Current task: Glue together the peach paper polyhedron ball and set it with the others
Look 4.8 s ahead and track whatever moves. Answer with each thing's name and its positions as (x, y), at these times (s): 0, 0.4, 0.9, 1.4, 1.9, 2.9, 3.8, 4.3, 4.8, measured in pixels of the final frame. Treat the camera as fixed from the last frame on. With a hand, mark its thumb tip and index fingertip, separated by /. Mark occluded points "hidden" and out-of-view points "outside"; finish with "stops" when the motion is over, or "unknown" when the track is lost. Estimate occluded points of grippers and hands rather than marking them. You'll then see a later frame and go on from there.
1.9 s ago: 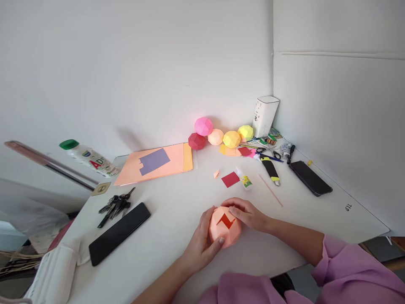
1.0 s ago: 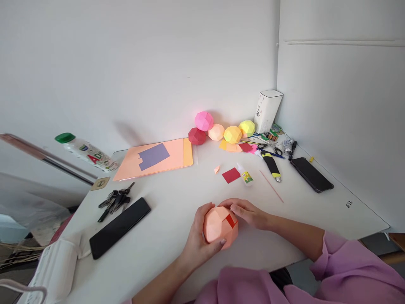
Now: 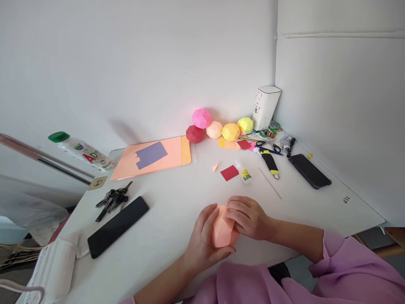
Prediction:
peach paper polyhedron ball with opening: (224, 227) (226, 229) (224, 225) (224, 225) (224, 226) (223, 226) (223, 223) (218, 217) (212, 202)
left hand: (233, 250)/(219, 210) (233, 253)/(223, 211) (228, 242)/(219, 206) (228, 241)/(219, 206) (229, 243)/(220, 206) (229, 243)/(222, 207) (226, 239)/(215, 205) (216, 227)/(209, 200) (208, 207)/(200, 188)
right hand: (232, 215)/(229, 223) (232, 218)/(233, 227) (234, 222)/(230, 221) (229, 224)/(225, 222) (229, 227)/(221, 221) (229, 226)/(220, 221) (230, 193)/(227, 198) (227, 198)/(229, 205) (229, 197)/(220, 194)

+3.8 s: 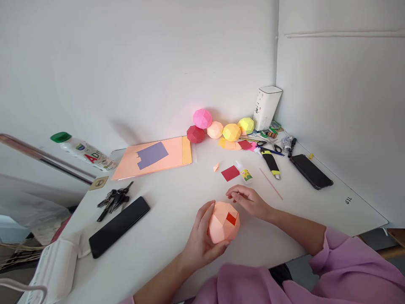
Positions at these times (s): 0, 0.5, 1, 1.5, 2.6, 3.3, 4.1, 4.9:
peach paper polyhedron ball with opening: (223, 223) (219, 217) (213, 202) (210, 195) stops
small folded peach paper piece: (216, 167) (216, 167) (216, 167) (216, 167) (239, 204) (235, 225) (234, 228) (230, 219)
small glue bottle with yellow-green label: (246, 174) (246, 174) (246, 174) (246, 174) (246, 174) (246, 174) (246, 174) (248, 193)
left hand: (227, 239)/(216, 205) (217, 227)/(210, 200) (208, 208)/(201, 188) (184, 195)/(197, 186) (236, 237)/(240, 229) (235, 216)/(233, 224) (234, 223)/(229, 226) (233, 218)/(231, 223)
right hand: (231, 193)/(227, 198) (228, 199)/(230, 206) (230, 197)/(221, 195) (228, 177)/(222, 174) (243, 203)/(244, 207) (232, 225)/(224, 219) (246, 180)/(244, 171) (258, 193)/(254, 188)

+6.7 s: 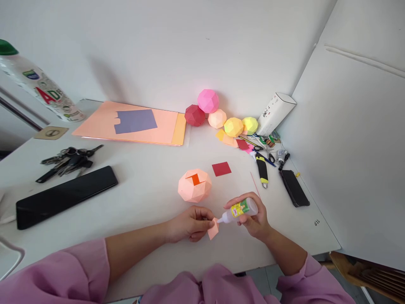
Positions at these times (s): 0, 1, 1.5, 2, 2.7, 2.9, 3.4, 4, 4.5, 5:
small folded peach paper piece: (213, 229) (213, 229) (214, 229) (213, 229) (213, 229) (214, 228) (215, 228) (217, 224) (218, 225) (219, 217)
small glue bottle with yellow-green label: (240, 209) (241, 213) (241, 209) (241, 213) (243, 209) (247, 206) (253, 201) (253, 202) (253, 206) (241, 256)
left hand: (218, 222)/(209, 229) (219, 222)/(209, 227) (217, 223)/(209, 228) (218, 222)/(208, 227) (218, 223)/(210, 228) (216, 223)/(210, 231) (215, 230)/(216, 232) (216, 227)/(211, 231) (217, 224)/(213, 224) (214, 217)/(215, 217)
right hand: (242, 220)/(237, 204) (242, 224)/(236, 207) (242, 220)/(237, 204) (243, 222)/(236, 208) (242, 219)/(238, 204) (248, 211)/(243, 200) (259, 202)/(251, 195) (260, 203)/(250, 196) (260, 208)/(251, 198) (230, 298)/(234, 254)

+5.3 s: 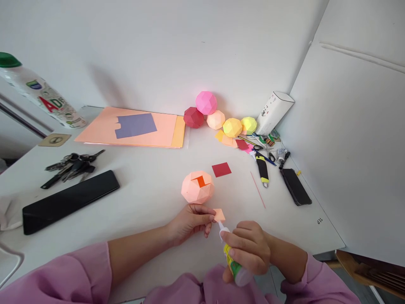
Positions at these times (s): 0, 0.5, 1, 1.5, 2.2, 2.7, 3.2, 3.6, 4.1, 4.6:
small glue bottle with yellow-green label: (235, 260) (230, 259) (229, 258) (229, 258) (230, 258) (227, 257) (230, 258) (239, 253) (229, 156) (209, 154)
right hand: outside/(231, 264) (217, 284)/(232, 267) (216, 282)/(230, 264) (216, 277)/(227, 267) (217, 278)/(232, 260) (215, 274)/(229, 261) (220, 276)/(231, 257) (227, 263)/(237, 251) (224, 154)/(230, 150) (202, 154)/(208, 152)

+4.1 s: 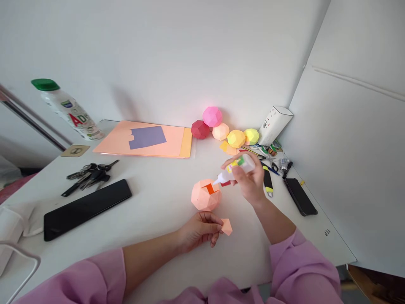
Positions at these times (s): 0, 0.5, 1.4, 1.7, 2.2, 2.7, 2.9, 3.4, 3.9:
small glue bottle with yellow-green label: (237, 167) (218, 165) stops
right hand: (233, 166)/(237, 162) (212, 164)/(216, 163) (210, 166)/(214, 164) stops

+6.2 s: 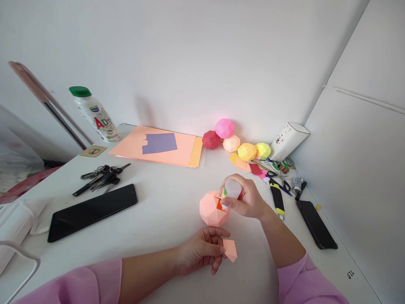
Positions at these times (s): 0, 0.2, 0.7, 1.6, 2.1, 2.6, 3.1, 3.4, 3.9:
small glue bottle with yellow-green label: (231, 192) (232, 190) (235, 187) (286, 165) (264, 179) (255, 187) (249, 197) (251, 181) (262, 177)
right hand: (219, 203)/(226, 193) (221, 200)/(228, 192) (224, 194)/(229, 187) (306, 159)/(280, 155) (259, 188)/(265, 176) (251, 193)/(256, 184) (241, 200)/(246, 193) (248, 188)/(246, 177) (260, 181)/(255, 169)

